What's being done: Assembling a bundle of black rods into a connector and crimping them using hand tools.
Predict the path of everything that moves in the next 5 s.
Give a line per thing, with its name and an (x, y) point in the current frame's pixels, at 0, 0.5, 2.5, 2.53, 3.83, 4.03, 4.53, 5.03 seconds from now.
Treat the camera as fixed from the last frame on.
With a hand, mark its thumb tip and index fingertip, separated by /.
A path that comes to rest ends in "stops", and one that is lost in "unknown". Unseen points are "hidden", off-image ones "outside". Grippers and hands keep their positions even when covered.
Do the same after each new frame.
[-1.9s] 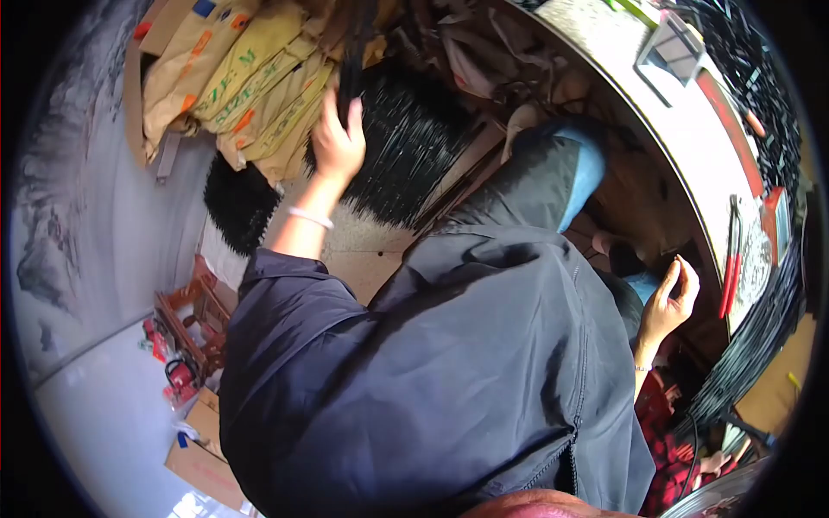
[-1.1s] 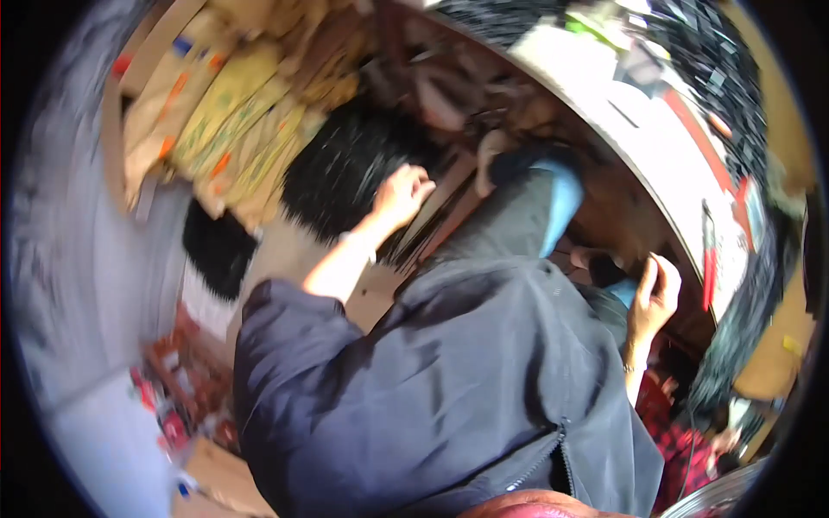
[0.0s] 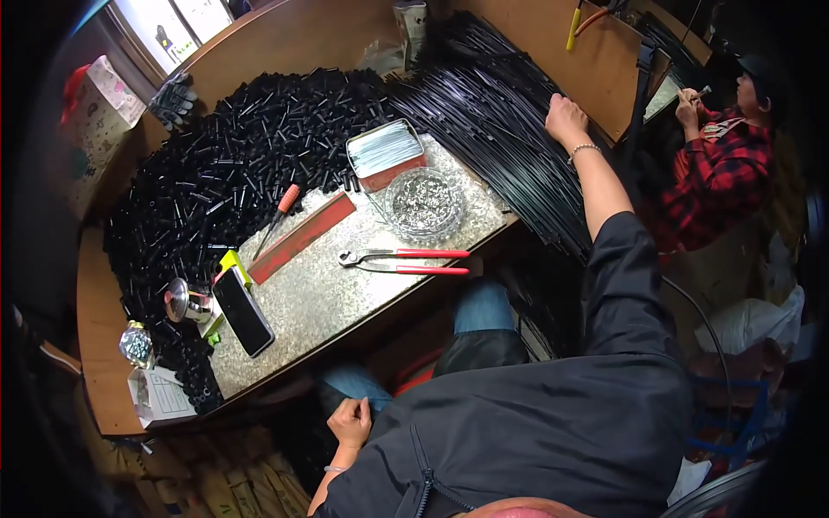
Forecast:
bundle of black rods: hidden (526, 72) (189, 302) (191, 301) (192, 310) (189, 300) (215, 314) (271, 310)
left hand: (364, 398)/(362, 407) (368, 396)/(364, 403) (200, 283)/(134, 267) (203, 284)/(142, 260) (164, 290)/(149, 267) (158, 283)/(151, 261) (158, 298)/(156, 277) (279, 294)/(274, 262)
right hand: (556, 109)/(559, 107) (578, 96)/(587, 98) (328, 378)/(300, 334) (328, 377)/(301, 330) (469, 313)/(470, 313) (540, 227)/(532, 224) (578, 134)/(577, 128) (436, 396)/(381, 356)

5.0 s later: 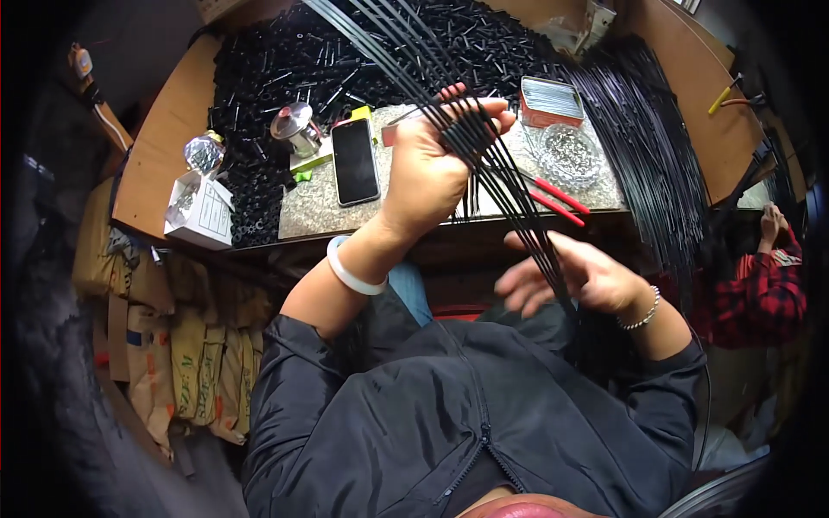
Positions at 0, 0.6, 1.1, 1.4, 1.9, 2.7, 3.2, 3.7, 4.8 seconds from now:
bundle of black rods: (469, 140) (533, 177) (461, 185) (461, 194) (470, 218) stops
left hand: (492, 129)/(498, 105) (463, 159)/(473, 149) (474, 211)/(496, 160) (479, 231)/(503, 215) (469, 234)/(509, 223) (473, 226)/(511, 221) stops
right hand: (583, 280)/(521, 240) (572, 282)/(560, 291) (494, 247)/(492, 250) (497, 262)/(497, 245) (555, 104)/(558, 98) (479, 108)/(483, 104) (474, 110)/(476, 106) (469, 112)/(471, 110) (461, 110)/(464, 108)

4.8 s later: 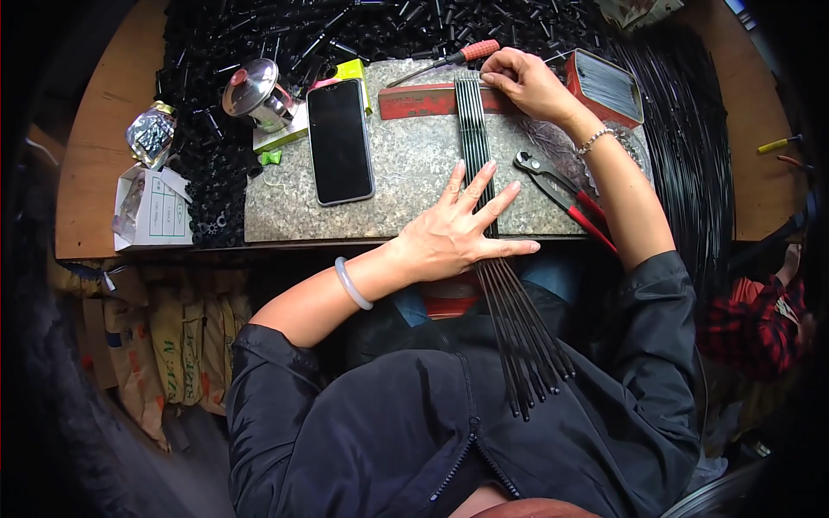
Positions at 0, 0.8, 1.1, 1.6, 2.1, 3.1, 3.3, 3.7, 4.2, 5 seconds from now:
bundle of black rods: (488, 233) (486, 231) (487, 231) (487, 232) (487, 231) (488, 231) (488, 231) (490, 232) (486, 222) (509, 257)
thin silver wire: (477, 80) (472, 80) (469, 74) (476, 78) (477, 78) (469, 80) (466, 76) (444, 77) (444, 75) hidden
right hand: (487, 77)/(489, 73) (482, 78)/(485, 72) (475, 61)/(473, 58) (493, 74)/(499, 73) (494, 74)/(499, 74) (485, 74)/(487, 74) (485, 73)/(485, 72) (474, 66)/(464, 59) (552, 60)/(548, 56) (655, 254)/(660, 252)

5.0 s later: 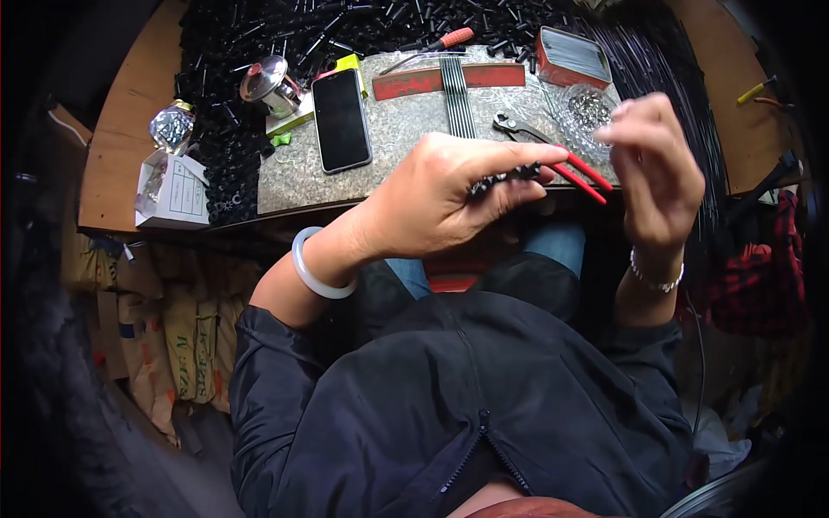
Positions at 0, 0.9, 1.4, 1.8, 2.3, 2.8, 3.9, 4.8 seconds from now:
bundle of black rods: (473, 162) (487, 175) (486, 176) (485, 176) (484, 171) (486, 178) (609, 276) (499, 274)
thin silver wire: hidden (581, 206) (572, 200) (568, 200) (556, 212) (529, 226) (427, 277) hidden
left hand: (530, 196)/(556, 153) (531, 204)/(547, 184) (529, 204)/(545, 184) (526, 203)/(540, 185) (524, 222)/(535, 194) (541, 243)/(541, 202) (503, 254)/(512, 230) (517, 317)/(552, 183)
right hand: (606, 146)/(601, 131) (612, 206)/(613, 199) (606, 203)/(606, 197) (598, 205)/(598, 194) (580, 212)/(579, 200) (559, 236)/(553, 214) (709, 279)/(685, 274) (459, 271)/(455, 269)

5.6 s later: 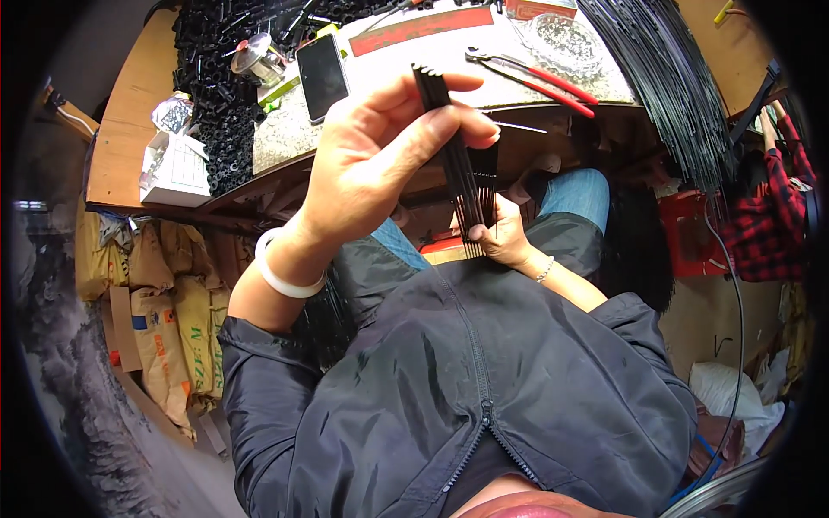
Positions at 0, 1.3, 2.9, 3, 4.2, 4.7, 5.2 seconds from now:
bundle of black rods: (462, 181) (458, 242) (482, 185) (483, 193) (474, 255) stops
thin silver wire: (512, 126) (491, 148) hidden hidden (474, 147) stops
thin silver wire: hidden (444, 131) hidden hidden (438, 147) (441, 144) (444, 143)
left hand: (452, 116)/(475, 83) (468, 153)/(489, 162) (499, 202)/(494, 184) (501, 210)/(497, 192) (402, 165)/(406, 150) (403, 162)/(409, 149) (409, 158)/(414, 146)
right hand: (467, 233)/(459, 206) (472, 281)/(512, 195) (454, 169)/(446, 166) (449, 172)/(443, 169) (460, 188)/(440, 207) stops

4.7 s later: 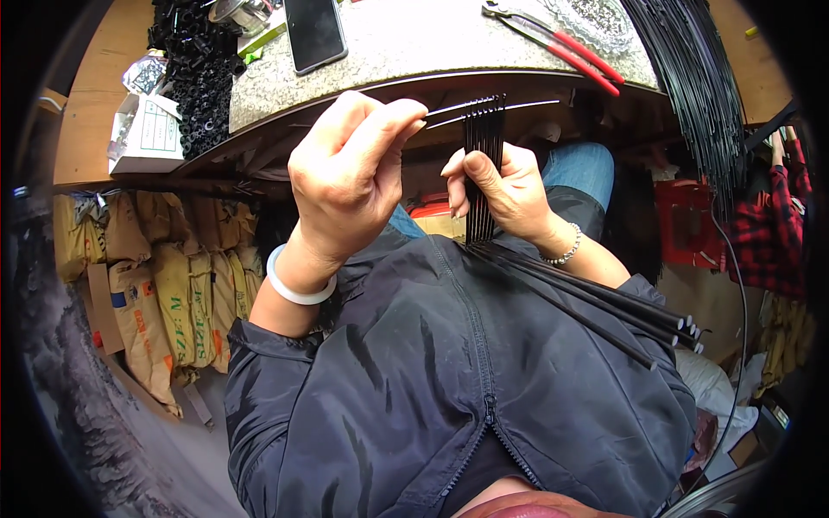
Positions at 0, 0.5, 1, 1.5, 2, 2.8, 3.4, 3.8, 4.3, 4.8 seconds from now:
bundle of black rods: (483, 236) (485, 237) (485, 237) (487, 236) (487, 235) (487, 234) (486, 224) (491, 226) (503, 203) (515, 178)
thin silver wire: (494, 110) (494, 109) (499, 108) (497, 107) (496, 105) (496, 106) (543, 104) (535, 114) (537, 97) (542, 88)
thin silver wire: (459, 105) (462, 104) (474, 100) (481, 98) (469, 96) (488, 96) (521, 101) (535, 104) (536, 87) (542, 79)
left hand: (408, 122)/(419, 107) (417, 118)/(426, 104) (424, 112)/(440, 98) (434, 108)/(445, 97) (424, 108)/(430, 97) (450, 109)/(457, 93) (507, 72)/(520, 43) outside outside outside
right hand: (472, 155)/(445, 174) (474, 157)/(446, 175) (475, 151)/(444, 167) (473, 153)/(443, 169) (474, 151)/(445, 165) (471, 151)/(445, 167) (497, 136)/(479, 167) (507, 142)/(475, 158) (512, 120)/(484, 137) (514, 107)/(484, 129)

